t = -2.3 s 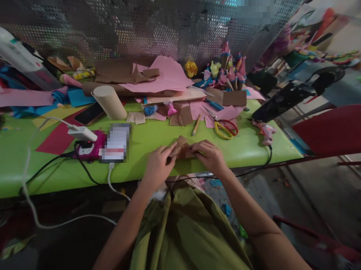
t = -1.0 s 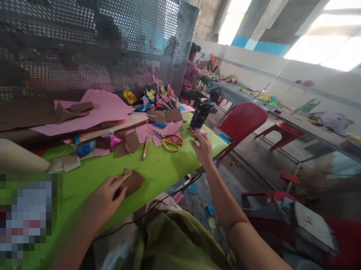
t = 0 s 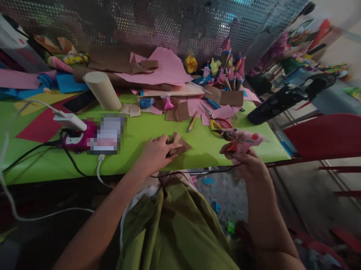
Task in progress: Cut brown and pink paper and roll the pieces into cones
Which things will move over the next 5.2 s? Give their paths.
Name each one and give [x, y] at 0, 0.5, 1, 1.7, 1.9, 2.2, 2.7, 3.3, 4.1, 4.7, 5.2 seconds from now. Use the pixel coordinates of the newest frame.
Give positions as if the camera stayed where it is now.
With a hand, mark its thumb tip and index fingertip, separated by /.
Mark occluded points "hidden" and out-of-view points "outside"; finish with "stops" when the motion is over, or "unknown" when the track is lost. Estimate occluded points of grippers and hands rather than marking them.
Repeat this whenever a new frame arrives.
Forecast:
pink hot glue gun: [243, 139] [216, 147] [216, 148] [213, 149] [213, 149] [214, 149] [213, 149] [211, 151] [204, 156] [199, 160] [209, 153]
left hand: [174, 155]/[180, 146] [175, 153]/[179, 145] [175, 154]/[179, 145] [175, 154]/[178, 145] [175, 154]/[177, 144] [168, 151]/[170, 145] [170, 155]/[177, 150] [170, 155]/[175, 150] [169, 153]/[176, 151] [166, 152]/[176, 150] [165, 153]/[175, 150]
right hand: [231, 153]/[228, 149] [209, 156]/[205, 154] [209, 157]/[207, 156] [207, 157]/[205, 155] [206, 157]/[203, 156] [207, 158]/[206, 159] [206, 158]/[205, 160] [204, 160]/[206, 165] [198, 165]/[199, 169] [193, 169]/[190, 168] [201, 162]/[202, 165]

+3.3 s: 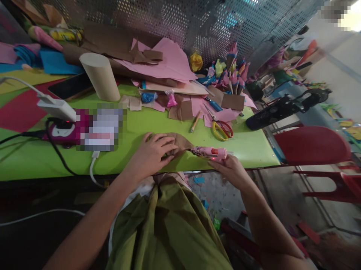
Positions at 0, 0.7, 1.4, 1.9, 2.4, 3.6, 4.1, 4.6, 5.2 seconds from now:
pink hot glue gun: [213, 153] [206, 158] [202, 162] [210, 155] [214, 155] [214, 154] [217, 153] [218, 152] [257, 133]
left hand: [172, 154]/[177, 150] [170, 153]/[177, 151] [167, 152]/[177, 150] [167, 152]/[177, 150] [166, 152]/[177, 150] [166, 152]/[177, 150] [166, 152]/[177, 149] [166, 152]/[177, 150] [161, 139]/[161, 121]
right hand: [207, 162]/[207, 167] [200, 167]/[200, 171] [196, 171]/[192, 169] [203, 164]/[202, 167] [206, 163]/[202, 158] [207, 162]/[204, 163] [210, 160]/[206, 159] [211, 160]/[208, 160] [253, 130]/[248, 135]

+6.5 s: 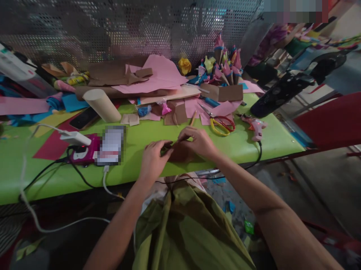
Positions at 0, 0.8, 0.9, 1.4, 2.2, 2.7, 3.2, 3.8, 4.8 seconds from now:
left hand: [170, 150]/[171, 145] [164, 158]/[176, 154] [166, 158]/[175, 154] [168, 158]/[177, 154] [166, 158]/[177, 153] [167, 158]/[177, 153] [167, 158]/[176, 156] [172, 160]/[176, 155] [165, 158]/[180, 155]
right hand: [183, 142]/[179, 143] [189, 149]/[182, 151] [193, 150]/[183, 150] [189, 160]/[188, 161] [188, 152]/[191, 155] stops

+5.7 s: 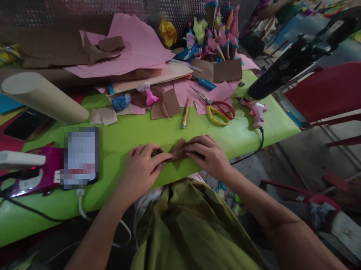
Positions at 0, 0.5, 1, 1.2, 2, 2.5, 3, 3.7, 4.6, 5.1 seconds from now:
left hand: [160, 162]/[172, 157] [156, 173]/[169, 162] [163, 178]/[170, 161] [164, 177]/[169, 161] [163, 179]/[167, 163] [170, 175]/[171, 158] [171, 175]/[172, 158] [165, 181]/[165, 164] [162, 184]/[164, 166] [161, 185]/[163, 167]
right hand: [187, 152]/[183, 152] [190, 158]/[175, 156] [190, 159]/[174, 157] [190, 159]/[174, 158] [191, 158]/[175, 157] [190, 158]/[174, 156] [191, 157]/[181, 152] [190, 161]/[175, 154] [187, 167]/[166, 162] [185, 169]/[164, 164]

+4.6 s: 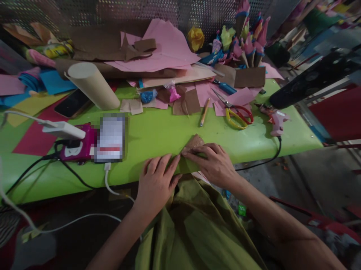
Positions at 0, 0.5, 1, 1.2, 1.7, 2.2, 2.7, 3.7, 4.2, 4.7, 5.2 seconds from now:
brown paper cone piece: [193, 145] [193, 145] [192, 145] [192, 144] [195, 144] [195, 146] [194, 148] [189, 151] [188, 152] [187, 144] [187, 127]
left hand: [176, 173]/[180, 156] [175, 174]/[179, 157] [177, 171]/[179, 156] [179, 170]/[181, 154] [185, 156]/[183, 140] [185, 153]/[185, 146] [188, 153]/[189, 140] [188, 151]/[187, 144] [187, 149]/[186, 142] [184, 142]/[187, 138] [184, 121]/[188, 121]
right hand: [200, 162]/[181, 154] [197, 163]/[179, 155] [200, 158]/[187, 150] [201, 157]/[190, 148] [213, 146]/[206, 143] [205, 148]/[203, 140] [203, 150]/[203, 147] [196, 152]/[193, 151] [193, 157]/[195, 158] [185, 150]/[187, 149] [184, 136]/[184, 132]

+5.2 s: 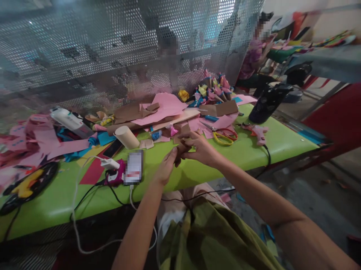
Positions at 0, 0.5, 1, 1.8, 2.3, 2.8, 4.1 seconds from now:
brown paper cone piece: [182, 150] [182, 128] [185, 128] [185, 129] [186, 129] [186, 129] [187, 123]
right hand: [180, 156]/[179, 153] [180, 136]/[181, 133] [181, 136]/[182, 132] [183, 137]/[181, 134] [182, 136]/[183, 135] [181, 136]/[182, 137] [185, 124]/[186, 125]

